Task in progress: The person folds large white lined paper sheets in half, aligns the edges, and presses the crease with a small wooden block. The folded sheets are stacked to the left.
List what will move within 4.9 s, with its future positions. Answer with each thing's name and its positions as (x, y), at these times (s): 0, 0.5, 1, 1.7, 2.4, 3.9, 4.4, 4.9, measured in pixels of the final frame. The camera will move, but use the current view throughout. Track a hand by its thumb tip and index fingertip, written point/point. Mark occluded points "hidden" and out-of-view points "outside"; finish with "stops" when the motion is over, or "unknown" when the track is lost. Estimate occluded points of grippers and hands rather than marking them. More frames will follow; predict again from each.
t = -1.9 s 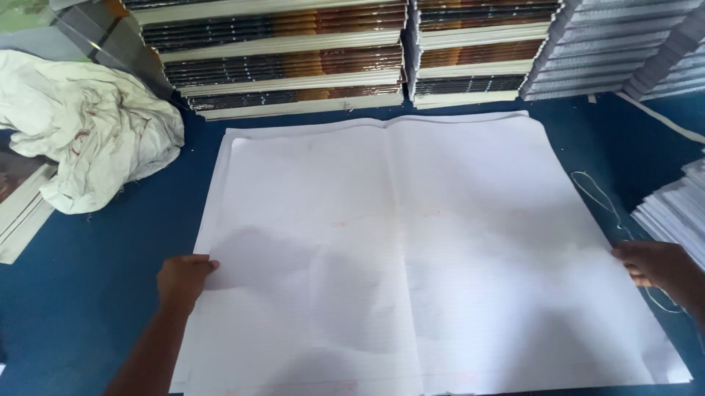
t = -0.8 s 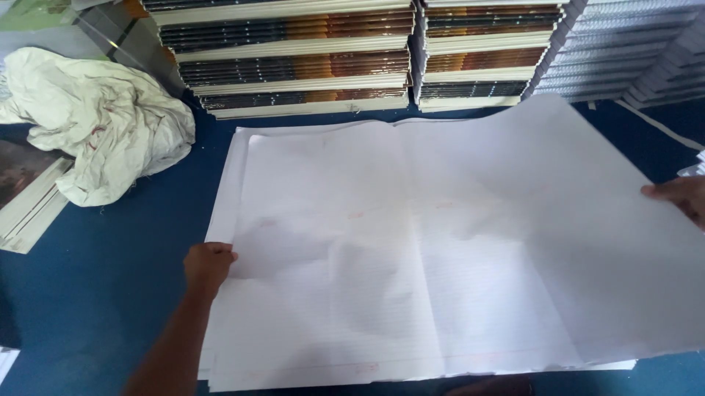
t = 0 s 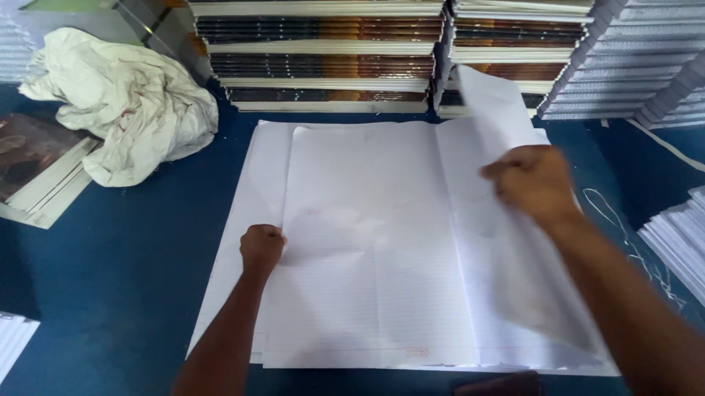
bunch of large white lined sheets: (441, 236) (394, 226) (388, 228) (383, 224) stops
left hand: (284, 239)/(282, 236) (286, 244)/(284, 238) (290, 240)/(292, 235) (301, 238)/(287, 239) (298, 233)/(288, 229) (311, 239)/(297, 238) stops
right hand: (488, 171)/(488, 174) (307, 229)/(313, 234) (303, 245)/(311, 252) (287, 252)/(301, 261) (304, 283)/(303, 269) (286, 297)/(309, 266) (292, 295)/(309, 264) (292, 295)/(308, 262)

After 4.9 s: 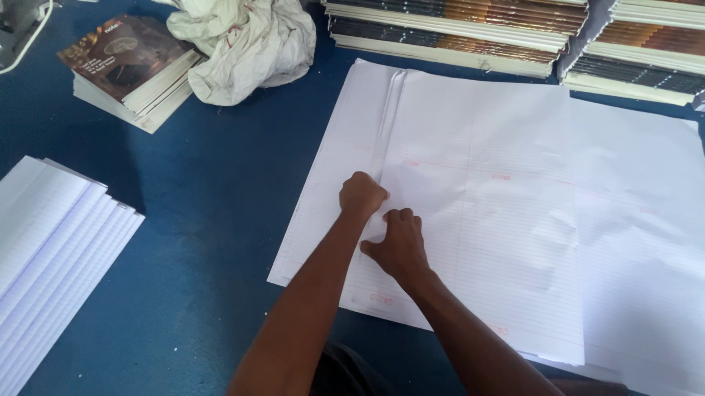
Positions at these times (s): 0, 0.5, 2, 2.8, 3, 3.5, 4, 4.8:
left hand: (386, 195)/(373, 191) (390, 192)/(376, 191) (373, 195)/(368, 195) (373, 195)/(367, 189) (374, 192)/(368, 187) (372, 193)/(366, 189) (372, 188)/(364, 186) (373, 187)/(366, 181)
right hand: (365, 249)/(386, 220) (362, 249)/(385, 219) (370, 225)/(380, 232) (370, 228)/(375, 230) (393, 221)/(395, 220) (522, 203)/(551, 182) (542, 203)/(580, 203) (547, 207)/(556, 206)

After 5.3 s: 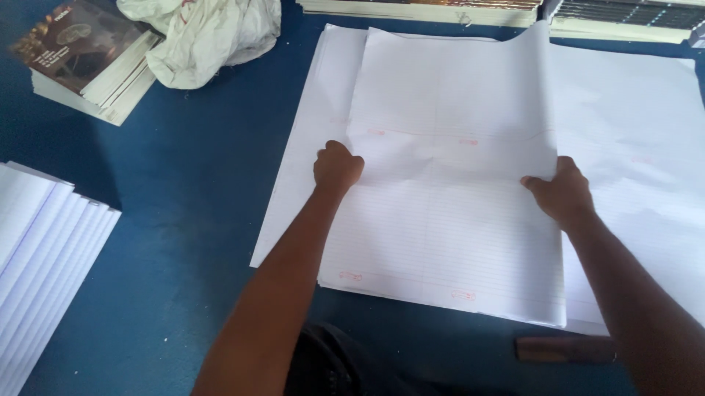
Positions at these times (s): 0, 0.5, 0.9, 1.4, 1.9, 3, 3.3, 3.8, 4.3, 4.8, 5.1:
bunch of large white lined sheets: (449, 165) (451, 166) (451, 166) (455, 173) (453, 174) outside (681, 36) (617, 73) (506, 176) (486, 194) (486, 195)
left hand: (353, 164)/(336, 158) (358, 151)/(340, 144) (358, 155)/(344, 148) (368, 147)/(354, 151) (364, 149)/(355, 149) (407, 63)/(402, 50) (420, 81)/(407, 65) (388, 43)/(389, 17) (408, 97)/(390, 88) (384, 144)/(382, 145) (379, 151)/(381, 141)
right hand: (524, 180)/(552, 170) (540, 163)/(546, 170) (532, 177)/(558, 147) (545, 157)/(548, 167) (524, 164)/(529, 158) outside outside outside (621, 147)/(621, 145) (591, 174)/(603, 175) (590, 175)/(601, 167)

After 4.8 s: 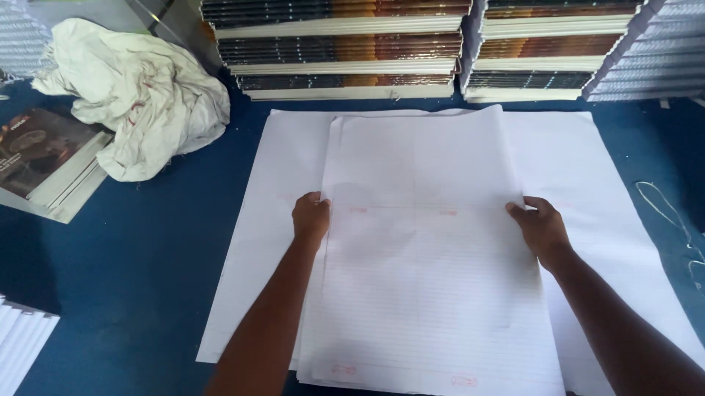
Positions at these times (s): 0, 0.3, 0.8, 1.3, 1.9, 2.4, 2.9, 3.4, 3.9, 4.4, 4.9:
bunch of large white lined sheets: (424, 236) (424, 237) (425, 236) (422, 235) (422, 236) (425, 235) (433, 239) (505, 238) (514, 247) (509, 243) (507, 241)
left hand: (326, 203)/(325, 203) (321, 210)/(324, 200) (319, 213)/(329, 201) (326, 224)/(324, 223) (326, 223)/(324, 221) (328, 223)/(326, 221) (326, 226)/(323, 223) (318, 224)/(314, 220) (314, 226)/(309, 221) stops
right hand: (507, 206)/(521, 205) (506, 207)/(517, 198) (497, 210)/(523, 191) (423, 237)/(430, 232) (323, 246)/(354, 235) (326, 239)/(347, 239) (439, 175)/(443, 180) (685, 223)/(686, 222) (675, 244)/(684, 242) (557, 211)/(556, 199) (499, 225)/(509, 225)

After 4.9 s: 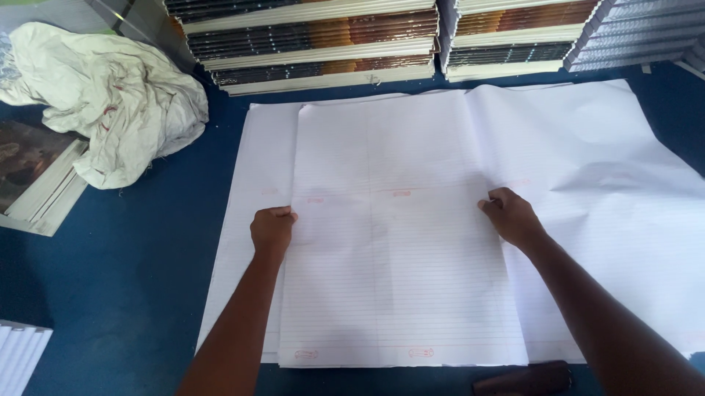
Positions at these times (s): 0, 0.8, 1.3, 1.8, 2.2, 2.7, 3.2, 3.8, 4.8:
bunch of large white lined sheets: (490, 220) (487, 222) (490, 223) (490, 219) (488, 218) (488, 218) (492, 216) (491, 214) (484, 207)
small dark wooden block: (521, 379) (521, 379) (521, 379) (521, 379) (521, 379) (521, 379) outside (512, 296) (493, 144)
left hand: (295, 215)/(290, 210) (294, 217)/(290, 219) (294, 221)/(289, 211) (357, 237)/(317, 222) (370, 230)/(387, 196) (395, 260)/(382, 197) (396, 260)/(382, 198) (395, 259)/(380, 197) (395, 265)/(378, 198)
right hand: (481, 204)/(492, 203) (480, 201)/(489, 191) (448, 233)/(470, 200) (449, 232)/(469, 200) (454, 235)/(472, 201) (502, 377)/(511, 376) outside (501, 302)/(469, 276) (503, 154)/(488, 130)

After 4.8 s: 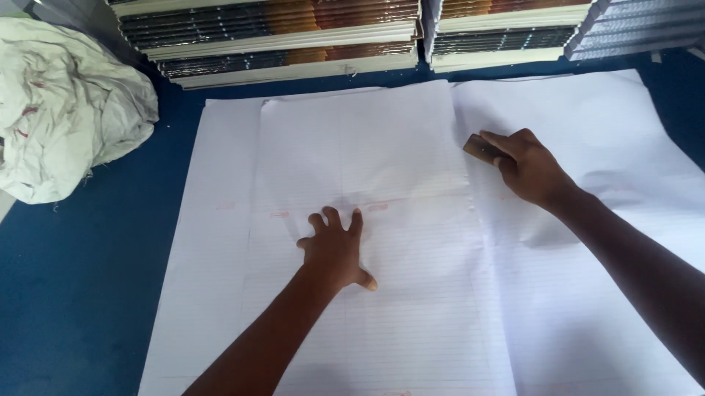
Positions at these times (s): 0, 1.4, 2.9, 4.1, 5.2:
bunch of large white lined sheets: (476, 225) (470, 216) (486, 233) (490, 243) (391, 253)
small dark wooden block: (488, 152) (447, 92) outside stops
left hand: (373, 294)/(354, 212) (375, 293)/(354, 212) (400, 265)/(422, 231) (477, 326)/(456, 248) (264, 227)/(286, 230)
right hand: (498, 161)/(482, 132) (449, 110)/(440, 85) (635, 310)/(647, 296) outside (316, 378)/(319, 369)

